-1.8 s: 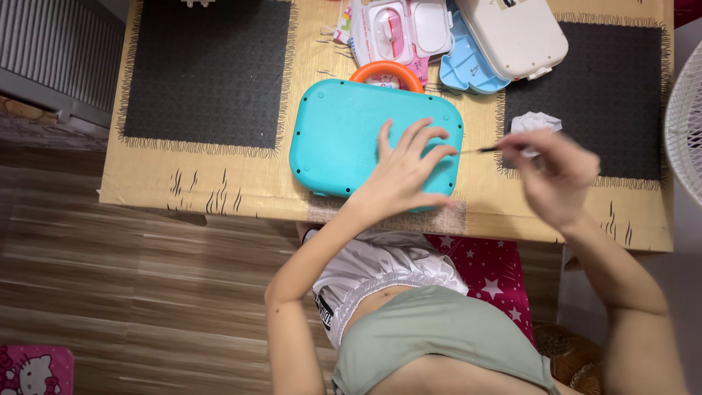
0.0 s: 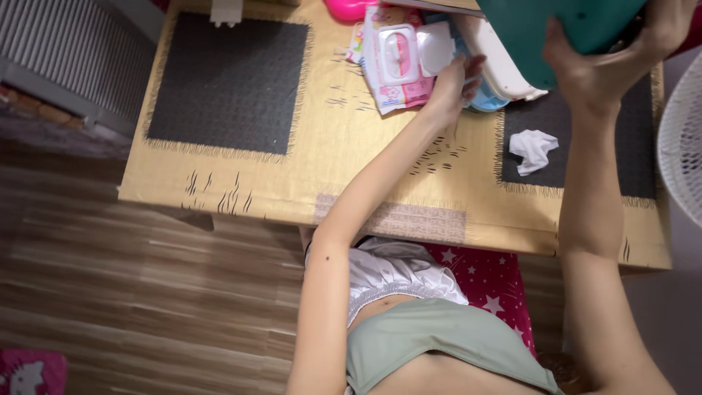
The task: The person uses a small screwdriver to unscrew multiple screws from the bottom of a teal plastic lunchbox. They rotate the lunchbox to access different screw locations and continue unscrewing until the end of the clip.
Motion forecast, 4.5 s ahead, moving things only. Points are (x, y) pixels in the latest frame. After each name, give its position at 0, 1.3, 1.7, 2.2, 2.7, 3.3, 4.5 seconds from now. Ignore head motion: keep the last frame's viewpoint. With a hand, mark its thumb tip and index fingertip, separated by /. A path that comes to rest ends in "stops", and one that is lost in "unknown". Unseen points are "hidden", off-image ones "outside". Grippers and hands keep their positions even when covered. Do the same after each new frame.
teal plastic lunchbox with orange handle: (559, 27) (378, 141) (380, 153) (376, 158) (351, 150) stops
small black screwdriver: hidden (491, 133) (482, 157) (502, 142) (457, 162) (427, 168) (432, 165)
left hand: (464, 58)/(482, 58) (313, 119)/(315, 117) (320, 130)/(308, 128) (434, 209)/(434, 137) (337, 231)/(386, 208) (419, 188)/(421, 166) (433, 180)/(422, 173)
right hand: (571, 25)/outside (498, 108)/(517, 85) (497, 133)/(502, 128) (508, 120)/(505, 100) (459, 161)/(469, 149) (427, 174)/(431, 159) (431, 168)/(439, 158)

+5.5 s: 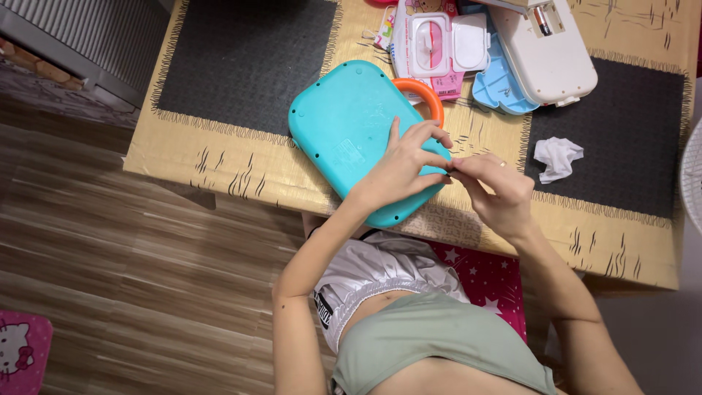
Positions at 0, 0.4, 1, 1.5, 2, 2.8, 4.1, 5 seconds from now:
right hand: (457, 168)/(457, 159) (453, 171)/(460, 159) (458, 179)/(463, 172) (468, 175)/(456, 171) (454, 174)/(467, 149) (453, 175)/(475, 170) (475, 172)/(479, 170) (459, 186)/(481, 168)

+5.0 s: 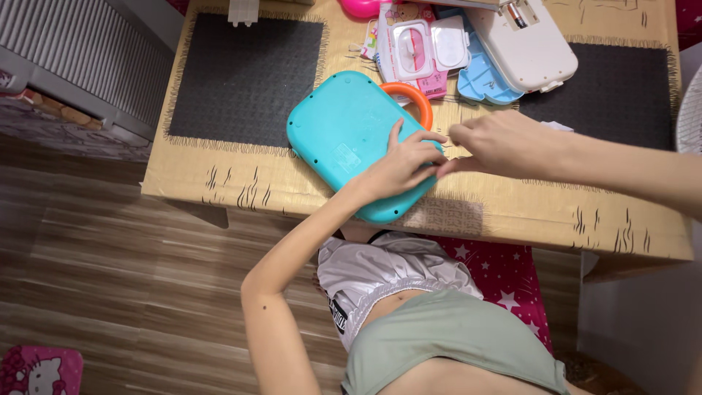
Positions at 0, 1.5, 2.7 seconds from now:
small black screwdriver: (438, 165) (450, 155) (446, 173)
right hand: (452, 175)/(472, 156) (443, 156)/(456, 145) (450, 173)/(439, 164)

